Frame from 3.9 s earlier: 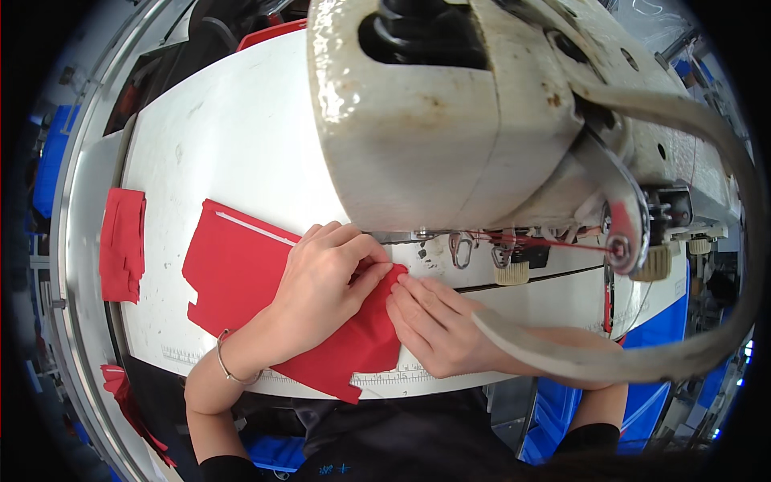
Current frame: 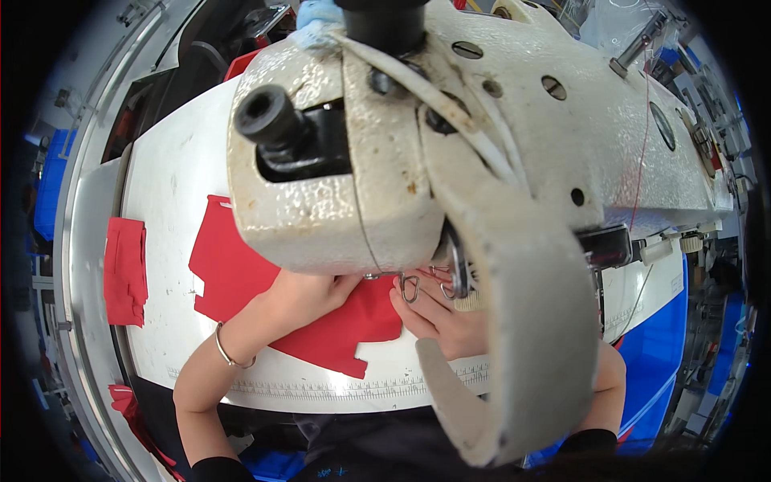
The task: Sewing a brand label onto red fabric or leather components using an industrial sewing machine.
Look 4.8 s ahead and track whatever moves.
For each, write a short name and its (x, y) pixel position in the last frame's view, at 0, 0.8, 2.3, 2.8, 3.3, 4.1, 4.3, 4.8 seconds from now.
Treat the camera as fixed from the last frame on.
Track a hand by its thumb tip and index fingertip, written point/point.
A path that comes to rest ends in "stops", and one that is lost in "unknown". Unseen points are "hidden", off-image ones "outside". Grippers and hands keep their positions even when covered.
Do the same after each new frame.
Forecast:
red fabric panel with white stripe: (275, 287) (267, 288) (274, 273) (288, 266) (284, 257) (311, 257) (292, 247) (285, 250)
left hand: (349, 280)/(362, 264) (357, 292)/(372, 281) (366, 265)/(376, 250) (378, 285)/(377, 270) (380, 310)/(383, 290) (294, 247)/(316, 223) (311, 278)/(333, 250) (318, 304)/(336, 284)
right hand: (425, 312)/(414, 296) (417, 319)/(411, 302) (429, 289)/(398, 270) (430, 288)/(411, 278) (432, 303)/(412, 285) (492, 320)/(486, 303) (563, 253)/(560, 234) (558, 245)/(558, 237)

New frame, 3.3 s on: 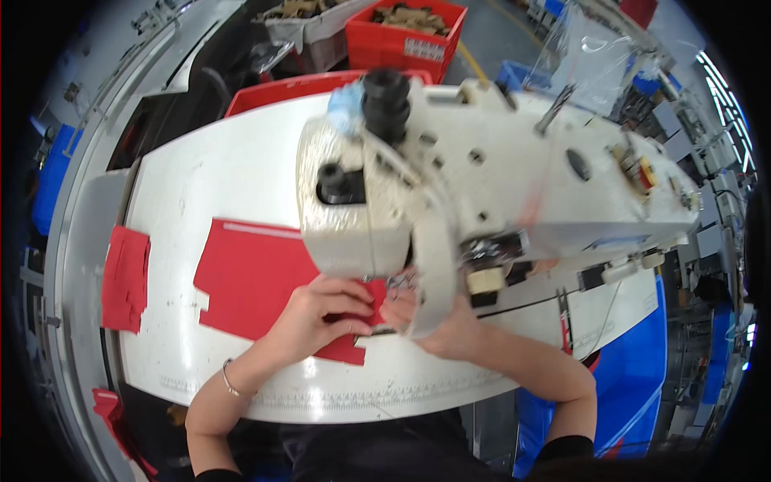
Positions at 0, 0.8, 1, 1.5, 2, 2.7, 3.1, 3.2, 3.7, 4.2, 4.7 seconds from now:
red fabric panel with white stripe: (283, 284) (305, 287) (290, 276) (285, 278) (290, 287) stops
black printed label: hidden hidden hidden (521, 271) (393, 380) (384, 382) (383, 382) (385, 378) (370, 413) stops
black printed label: hidden hidden hidden hidden hidden hidden (486, 277) (461, 310) (375, 406) stops
left hand: (364, 332)/(367, 315) (293, 276)/(313, 256) (306, 303)/(326, 279) (311, 324)/(328, 306) (395, 362)/(415, 356) (382, 375)/(406, 376) (374, 371)/(404, 372) (374, 369)/(405, 369) (374, 403)/(386, 409) (366, 405)/(379, 404) (370, 407)/(384, 408)
right hand: (408, 327)/(390, 311) (460, 339)/(454, 324) (521, 282)/(517, 266) (518, 276)/(517, 270) (449, 401)/(440, 390) (496, 279)/(494, 273) (494, 293)/(495, 286) (466, 359)/(467, 348) (394, 414)/(370, 378) (383, 428)/(386, 374) (397, 425)/(392, 382)

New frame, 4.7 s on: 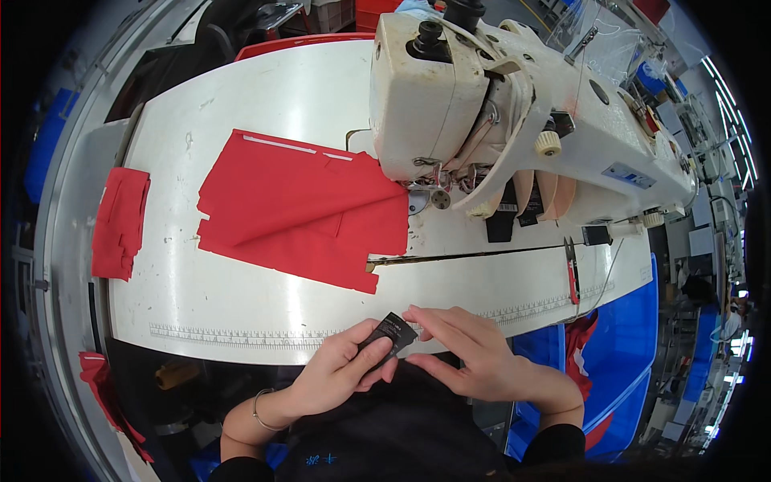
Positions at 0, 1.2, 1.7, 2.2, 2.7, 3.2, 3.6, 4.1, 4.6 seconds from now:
red fabric panel with white stripe: (304, 211) (291, 221) (290, 224) (275, 204) (272, 220) (268, 223) (275, 221) (261, 232) (256, 228)
black printed label: (384, 343) (361, 240) (364, 245) hidden hidden hidden hidden hidden hidden
black printed label: (388, 337) (361, 237) (364, 243) hidden hidden hidden hidden hidden hidden
left hand: (386, 342)/(400, 345) (353, 184)/(365, 160) (350, 182)/(363, 162) (376, 213)/(381, 198) (366, 228)/(374, 217) (355, 226)/(365, 218) (366, 235)/(371, 227) (361, 244)/(366, 233) (367, 245)/(371, 228)
right hand: (414, 364)/(414, 308) (418, 263)/(406, 244) (421, 266)/(411, 246) (422, 250)/(408, 226) (408, 272)/(389, 247) (411, 253)/(407, 235) (417, 260)/(411, 238) (417, 276)/(406, 249) (412, 271)/(406, 259)

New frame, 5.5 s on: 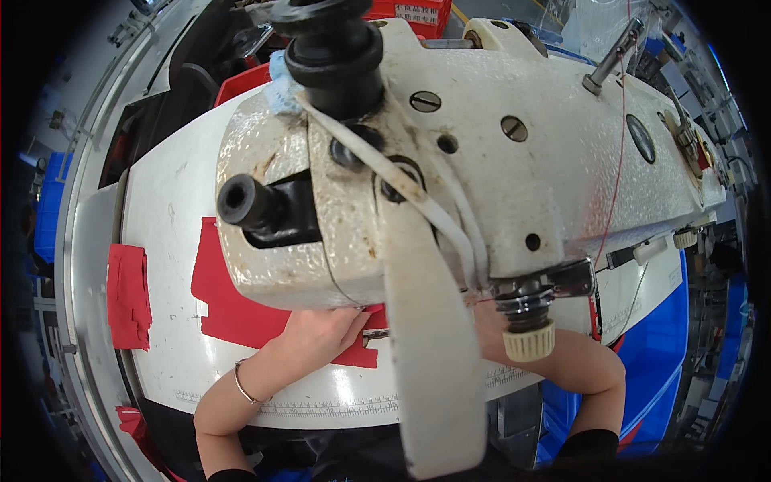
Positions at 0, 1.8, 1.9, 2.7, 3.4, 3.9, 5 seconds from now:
red fabric panel with white stripe: (253, 308) (269, 293) (269, 293) (263, 301) (265, 304) (265, 306) (234, 277)
left hand: (365, 316)/(370, 300) (353, 284)/(359, 273) (355, 285)/(359, 275) (351, 320)/(357, 286) (356, 327)/(364, 306) (352, 326)/(359, 311) (344, 305)/(366, 281)
right hand: (426, 335)/(428, 329) (423, 323)/(432, 318) (426, 324)/(434, 320) (426, 334)/(432, 331) (430, 333)/(437, 331) (433, 332)/(441, 327) (433, 301)/(433, 286)

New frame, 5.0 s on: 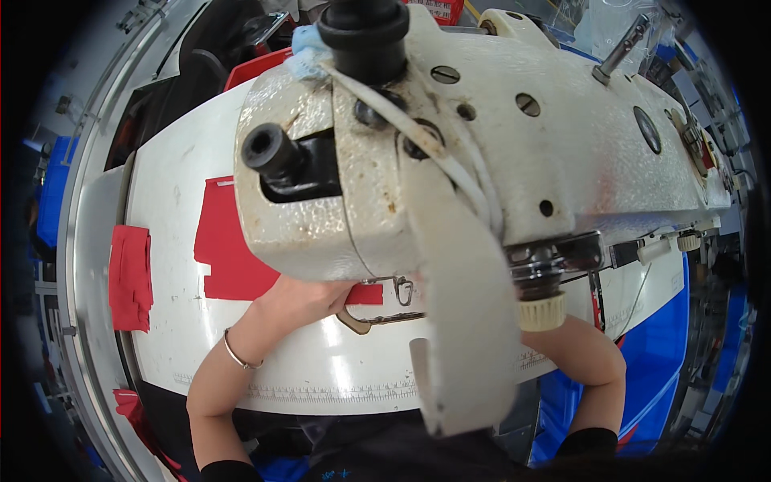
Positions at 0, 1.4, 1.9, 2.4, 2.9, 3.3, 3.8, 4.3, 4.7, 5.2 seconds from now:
red fabric panel with white stripe: (239, 257) (320, 352) (314, 360) (310, 351) (334, 352) (335, 353) (338, 354) (344, 347) (344, 339) (341, 326)
left hand: (348, 289)/(372, 266) (316, 340)/(283, 318) (374, 310)/(373, 289) (385, 308)/(380, 299) (383, 285)/(375, 251) (382, 285)/(378, 249) (386, 291)/(383, 266) (366, 288)/(374, 278) (369, 276)/(377, 265) (385, 366)/(379, 324)

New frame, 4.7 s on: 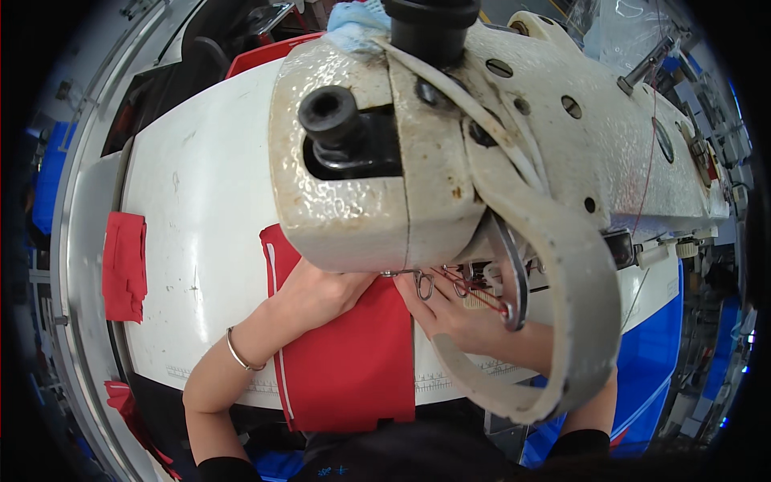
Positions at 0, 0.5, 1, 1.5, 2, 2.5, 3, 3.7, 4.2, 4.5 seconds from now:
red fabric panel with white stripe: (345, 337) (342, 323) (342, 348) (342, 351) (343, 349) (343, 322) (338, 298) (289, 214) (283, 174) (284, 171)
left hand: (371, 274)/(380, 262) (386, 364)/(382, 323) (370, 445)/(381, 441) (366, 447)/(375, 444) (367, 451)/(378, 445) (398, 380)/(400, 343) (396, 343)/(399, 304) (359, 329)/(390, 302) (366, 262)/(378, 230) (352, 255)/(374, 237)
right hand: (426, 311)/(403, 298) (428, 390)/(403, 372) (423, 431)/(401, 428) (420, 435)/(403, 435) (422, 460)/(407, 452) (433, 440)/(424, 428) (440, 401)/(429, 386) (434, 323)/(409, 307) (446, 291)/(449, 288) (437, 299)/(435, 285)

